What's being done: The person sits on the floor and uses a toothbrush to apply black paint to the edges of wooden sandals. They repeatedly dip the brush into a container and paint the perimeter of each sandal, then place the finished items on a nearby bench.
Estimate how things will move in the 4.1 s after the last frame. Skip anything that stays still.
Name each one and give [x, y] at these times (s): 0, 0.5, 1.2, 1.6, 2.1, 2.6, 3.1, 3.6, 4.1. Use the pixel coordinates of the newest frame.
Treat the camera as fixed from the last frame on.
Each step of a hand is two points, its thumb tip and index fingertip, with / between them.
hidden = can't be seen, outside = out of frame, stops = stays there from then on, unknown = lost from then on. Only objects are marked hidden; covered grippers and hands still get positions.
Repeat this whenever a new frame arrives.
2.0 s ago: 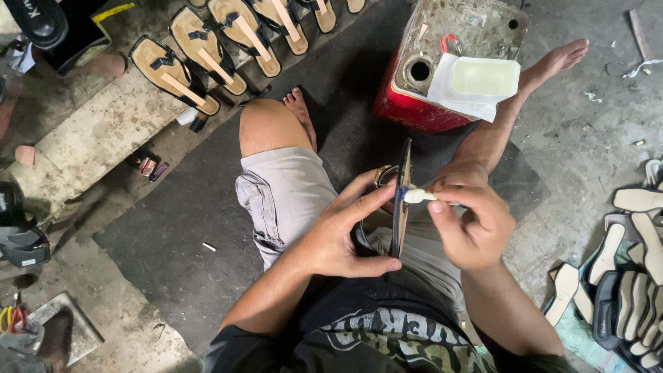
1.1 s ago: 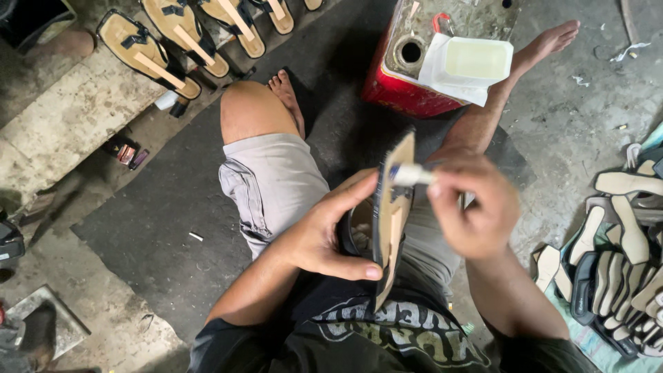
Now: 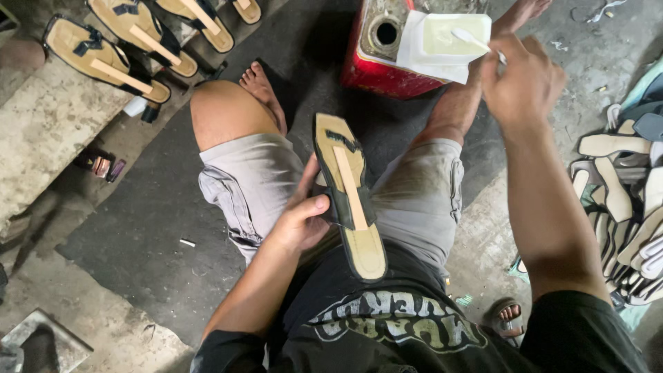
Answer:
white and blue toothbrush: [483, 47] [410, 173] [416, 204] [420, 222] [424, 247] [427, 241] [430, 230] [464, 254] [480, 210]
black sandal with tan sole: [349, 195] [387, 210] [380, 208] [372, 202] [359, 191] [356, 184] [339, 175] [335, 162] [393, 165]
left hand: [323, 200]/[327, 149] [380, 262]/[367, 157] [378, 263]/[353, 154] [374, 257]/[337, 150] [362, 232]/[314, 137] [362, 221]/[309, 135] [358, 215]/[285, 136] [338, 180]/[284, 119] [385, 216]/[367, 150]
right hand: [499, 59]/[496, 50] [420, 177]/[420, 165] [418, 202]/[424, 197] [421, 218]/[427, 210] [428, 240]/[432, 230] [427, 235]/[431, 222] [434, 226]/[441, 216] [435, 257]/[449, 226] [435, 188]/[454, 185]

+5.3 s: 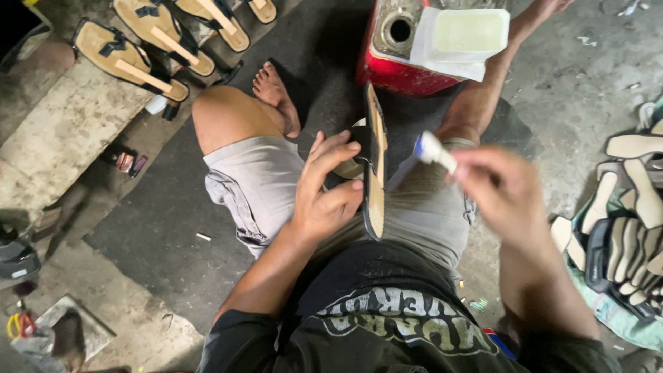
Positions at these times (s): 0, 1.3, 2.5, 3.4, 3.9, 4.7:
white and blue toothbrush: [452, 164] [425, 209] [438, 175] [421, 206] [429, 177] [465, 126]
black sandal with tan sole: [371, 164] [393, 196] [387, 225] [380, 222] [362, 187] [361, 183]
left hand: [366, 182]/[356, 184] [389, 215]/[386, 182] [374, 222]/[390, 152] [363, 200]/[368, 134] [329, 152]/[337, 116] [340, 163]/[327, 119]
right hand: [461, 175]/[454, 162] [431, 210]/[432, 203] [447, 175]/[451, 172] [433, 197]/[433, 196] [443, 180]/[439, 172] [478, 129]/[468, 128]

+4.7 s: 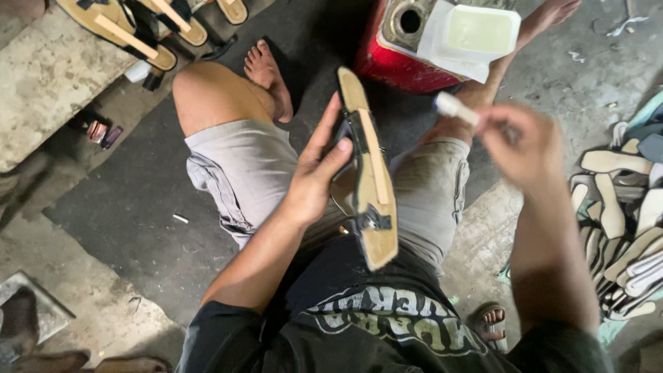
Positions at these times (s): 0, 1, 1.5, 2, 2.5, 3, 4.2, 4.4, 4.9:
white and blue toothbrush: [473, 118] [426, 198] [439, 216] [446, 221] [445, 234] [441, 232] [455, 89] [486, 85] [548, 69]
black sandal with tan sole: [368, 168] [386, 166] [383, 158] [389, 159] [388, 156] [390, 156] [413, 159] [435, 154] [484, 142]
left hand: [349, 145]/[337, 96] [377, 167]/[348, 103] [382, 161]/[351, 95] [386, 163]/[358, 100] [383, 156]/[354, 88] [382, 157]/[356, 88] [386, 206]/[297, 127] [390, 204]/[311, 127] [392, 214]/[371, 137]
right hand: [487, 122]/[476, 121] [432, 199]/[434, 191] [441, 215]/[444, 206] [453, 215]/[452, 206] [453, 225]/[454, 217] [448, 228]/[448, 219] [451, 153]/[428, 127] [453, 148]/[438, 120] [470, 184]/[481, 102]

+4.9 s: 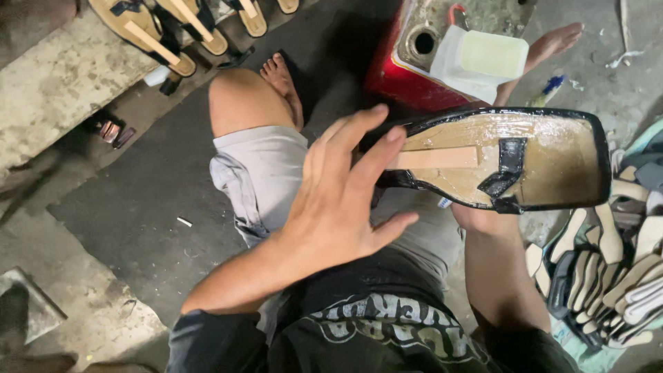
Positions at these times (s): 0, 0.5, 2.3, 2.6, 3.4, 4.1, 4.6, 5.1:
white and blue toothbrush: [539, 100] [450, 140] [433, 129] [438, 129] [425, 181] [519, 117] [537, 67] [501, 124]
black sandal with tan sole: [482, 161] [166, 99] [130, 41] stops
black sandal with tan sole: hidden hidden hidden [9, 193] [355, 207] [415, 173] [405, 163] [423, 147]
left hand: [398, 220]/[389, 146] [215, 122]/[120, 118] outside [31, 189]/[11, 202] [348, 234]/[367, 232] [406, 187]/[390, 127] [409, 191]/[393, 133] [425, 191]/[405, 144]
right hand: [469, 196]/[480, 126] [431, 147]/[427, 137] [407, 147]/[409, 158] [410, 149]/[420, 152] [398, 254]/[413, 205] [524, 126]/[538, 119] [546, 85]/[543, 75] [509, 139]/[507, 123]

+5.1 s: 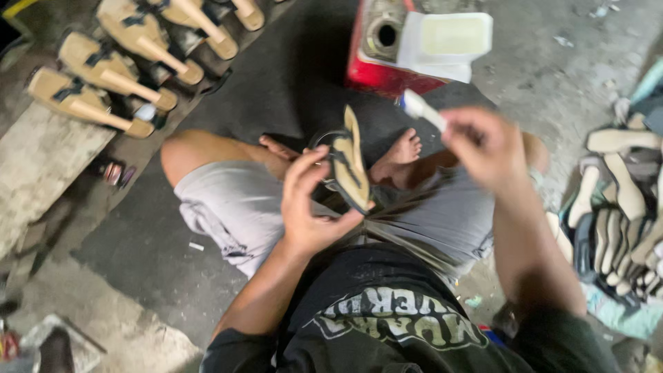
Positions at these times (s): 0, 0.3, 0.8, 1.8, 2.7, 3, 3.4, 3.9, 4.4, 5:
white and blue toothbrush: [437, 120] [389, 196] [392, 194] [391, 203] [396, 213] [404, 209] [404, 210] [455, 83] [470, 43] [433, 134]
black sandal with tan sole: [349, 164] [346, 156] [344, 163] [353, 192] [365, 208] [374, 212] [374, 216] [335, 223] [339, 203] [362, 205]
left hand: [365, 204]/[325, 166] [365, 210]/[345, 190] [366, 215]/[350, 210] [367, 233]/[335, 199] [371, 256]/[341, 181] [373, 254]/[351, 177] [365, 261]/[350, 178] [295, 205]/[333, 155] [309, 201]/[323, 144] [347, 230]/[335, 149]
right hand: [448, 134]/[443, 118] [397, 207]/[394, 192] [403, 201]/[403, 190] [391, 206]/[397, 197] [397, 213]/[402, 205] [404, 207]/[411, 199] [409, 207]/[409, 201] [465, 98]/[463, 85] [480, 57]/[478, 53] [440, 144]/[437, 132]

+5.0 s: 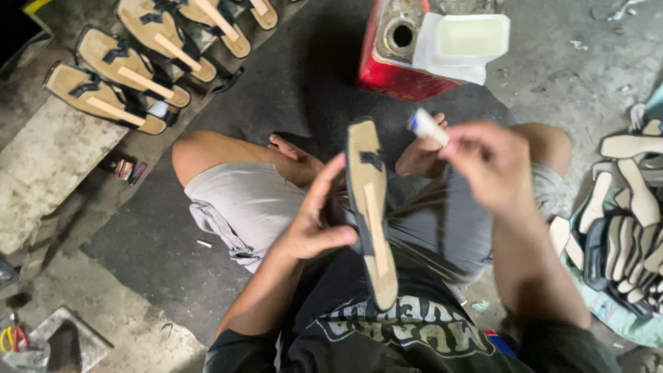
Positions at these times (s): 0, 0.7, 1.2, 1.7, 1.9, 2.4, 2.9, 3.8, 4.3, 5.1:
white and blue toothbrush: [443, 138] [411, 182] [407, 195] [414, 221] [415, 208] [417, 191] [418, 226] [420, 238] [417, 221] [468, 200]
black sandal with tan sole: [371, 212] [379, 231] [378, 231] [373, 219] [378, 221] [385, 233] [371, 214] [349, 194] [347, 189] [387, 164]
left hand: [355, 238]/[343, 155] [370, 277]/[366, 193] [370, 277]/[363, 192] [369, 266]/[354, 179] [367, 269]/[359, 180] [372, 279]/[366, 188] [358, 242]/[336, 160] [343, 218]/[305, 152] [347, 208]/[303, 152] [379, 207]/[351, 150]
right hand: [451, 148]/[449, 136] [416, 181]/[420, 174] [410, 193]/[416, 188] [416, 216]/[421, 210] [417, 203]/[421, 197] [421, 195]/[424, 186] [420, 224]/[424, 217] [422, 229]/[426, 220] [424, 218]/[429, 212] [426, 181]/[444, 179]

